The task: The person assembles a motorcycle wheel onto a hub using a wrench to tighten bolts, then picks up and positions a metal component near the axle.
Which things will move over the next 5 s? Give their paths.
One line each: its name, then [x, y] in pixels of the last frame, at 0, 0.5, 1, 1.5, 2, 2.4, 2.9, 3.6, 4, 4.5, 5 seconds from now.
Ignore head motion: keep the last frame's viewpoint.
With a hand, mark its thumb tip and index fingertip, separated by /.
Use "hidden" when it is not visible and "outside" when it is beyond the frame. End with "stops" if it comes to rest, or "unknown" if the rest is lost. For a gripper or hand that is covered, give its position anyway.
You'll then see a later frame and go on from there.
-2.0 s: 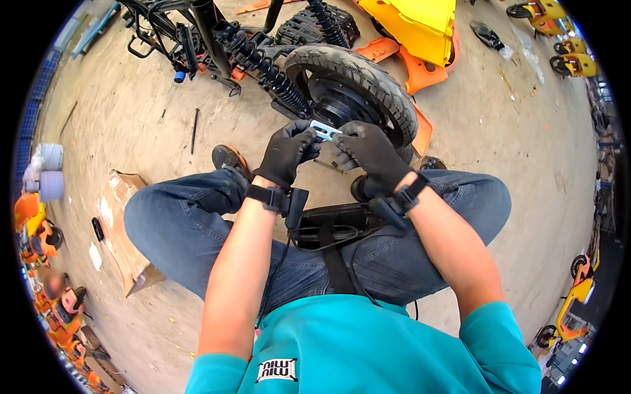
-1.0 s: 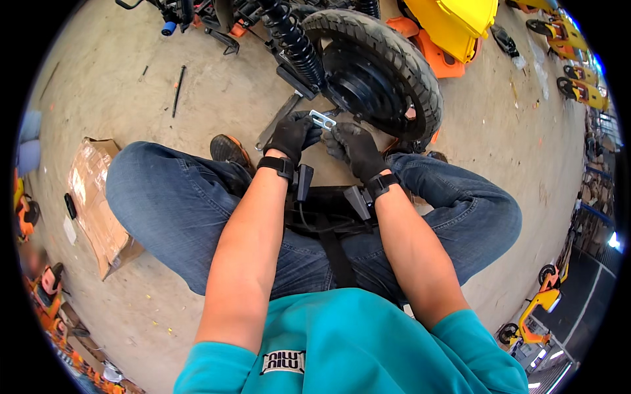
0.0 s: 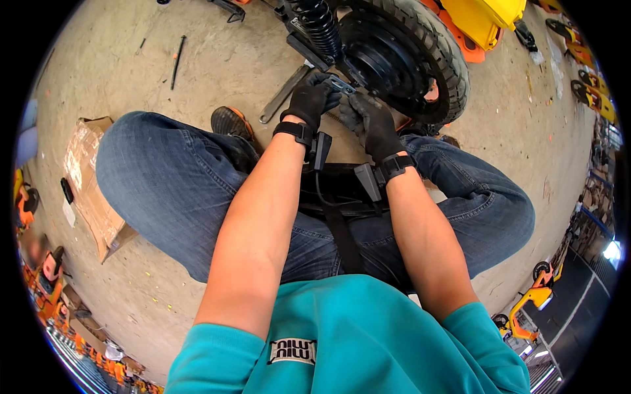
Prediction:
left hand: [331, 80]/[333, 76] [333, 78]/[337, 73] [335, 78]/[338, 72] [336, 77]/[338, 76] [335, 76]/[341, 76] [344, 78]/[344, 76] stops

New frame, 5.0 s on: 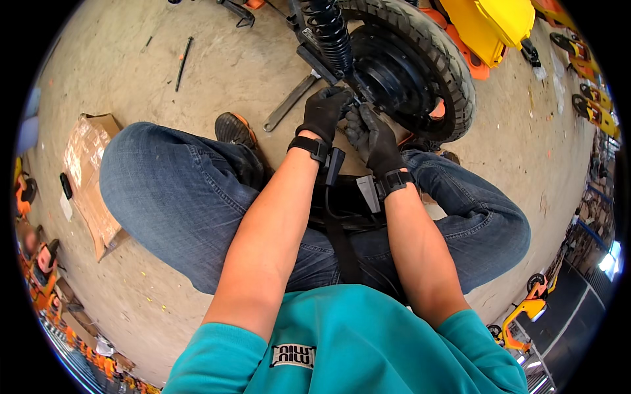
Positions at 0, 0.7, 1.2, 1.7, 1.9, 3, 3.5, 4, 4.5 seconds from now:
left hand: [348, 91]/[349, 93] [350, 89]/[353, 88] [353, 88]/[352, 92] [356, 93]/[354, 93] [356, 91]/[356, 91] [319, 133]/[319, 140] [324, 144]/[321, 147] [335, 127]/[333, 131] [358, 120]/[355, 124]
right hand: [366, 108]/[355, 108] [370, 107]/[361, 106] [372, 106]/[362, 106] [372, 110]/[364, 106] [372, 107]/[362, 106] [362, 145]/[358, 147] [359, 143]/[357, 146] [364, 143]/[360, 146] [432, 106]/[420, 101]

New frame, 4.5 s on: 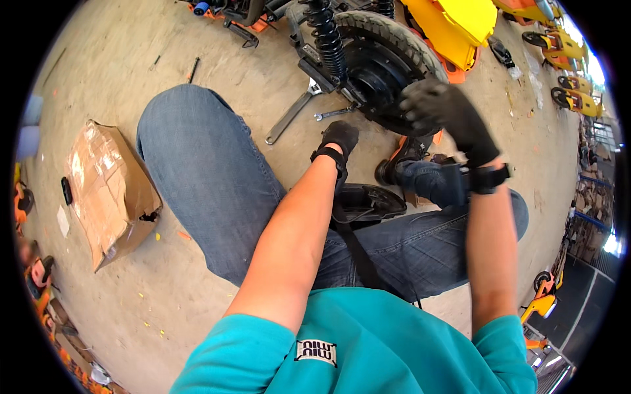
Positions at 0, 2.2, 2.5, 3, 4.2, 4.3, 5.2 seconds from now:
silver slotted metal plate: hidden hidden hidden hidden [457, 96] [455, 79] [427, 27]
left hand: [354, 131]/[351, 136] [346, 109]/[346, 107] [339, 127]/[344, 118] [337, 101]/[334, 106] [360, 111]/[349, 108] [376, 108]/[367, 101] [431, 45]/[422, 46]
right hand: [417, 94]/[407, 94] [410, 114]/[409, 111] [423, 117]/[424, 120] [442, 169]/[444, 170] [465, 96]/[462, 98] [467, 81]/[460, 80] [439, 42]/[433, 43]

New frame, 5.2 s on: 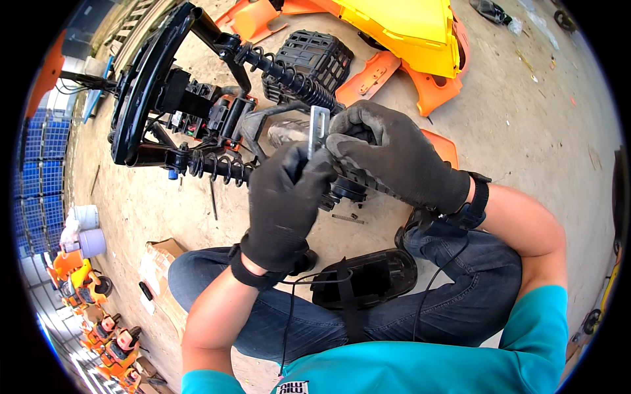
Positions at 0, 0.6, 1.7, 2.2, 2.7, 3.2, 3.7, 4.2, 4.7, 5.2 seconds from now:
silver slotted metal plate: [318, 131] [331, 138] [324, 144] [328, 141] [331, 146] [345, 140] [380, 102] [359, 117] stops
left hand: [326, 162]/[324, 161] [301, 132]/[304, 127] [300, 138]/[304, 122] [297, 132]/[310, 129] [304, 141]/[311, 144] [314, 138]/[319, 131] [307, 153]/[295, 124] [308, 160]/[290, 128] [316, 157]/[291, 126] [319, 161]/[296, 126]
right hand: [337, 144]/[342, 138] [352, 136]/[335, 132] [353, 162]/[335, 128] [351, 140]/[341, 136] [356, 131]/[341, 140] [369, 131]/[357, 137] [392, 112]/[389, 114] [371, 121]/[366, 123] [369, 121]/[361, 122] [374, 120]/[369, 122]

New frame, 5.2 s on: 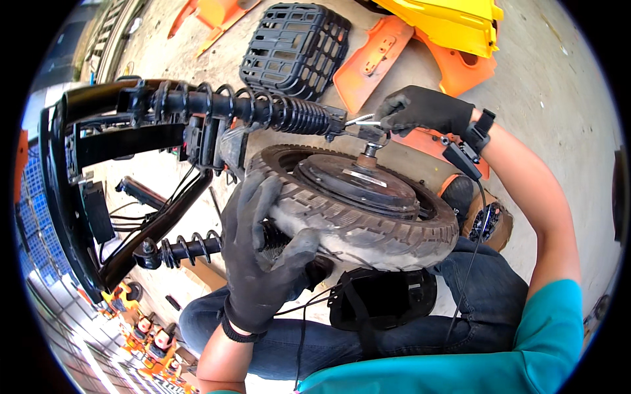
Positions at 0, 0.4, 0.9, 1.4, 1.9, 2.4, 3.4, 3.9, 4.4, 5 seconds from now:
left hand: [312, 235]/[273, 183] [319, 238]/[274, 184] [312, 242]/[270, 188] [269, 216]/[265, 191] [256, 205]/[260, 191] [255, 197]/[259, 187] [251, 195]/[257, 184] [251, 201]/[258, 184] [251, 216]/[251, 184] [294, 231]/[252, 177]
right hand: [388, 125]/[381, 125] [390, 124]/[384, 125] [388, 124]/[379, 122] [388, 125]/[380, 129] [383, 125]/[373, 128] [380, 131]/[375, 131] [381, 126]/[386, 134] [386, 127]/[385, 132] [383, 125]/[389, 131] [375, 129]/[378, 131]

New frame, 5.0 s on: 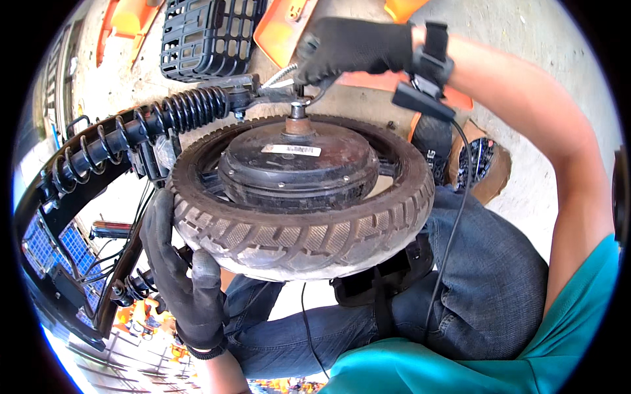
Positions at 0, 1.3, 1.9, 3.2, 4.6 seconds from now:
silver slotted metal plate: [286, 84] [282, 87] [297, 74] [290, 91] [282, 96]
left hand: [201, 252]/[162, 198] [211, 259]/[163, 197] [235, 248]/[171, 187] [147, 215]/[175, 186] [269, 92]/[274, 76]
right hand: [303, 81]/[311, 81] [303, 81]/[318, 76] [309, 69]/[318, 58] [313, 81]/[319, 81] [312, 91]/[313, 82]

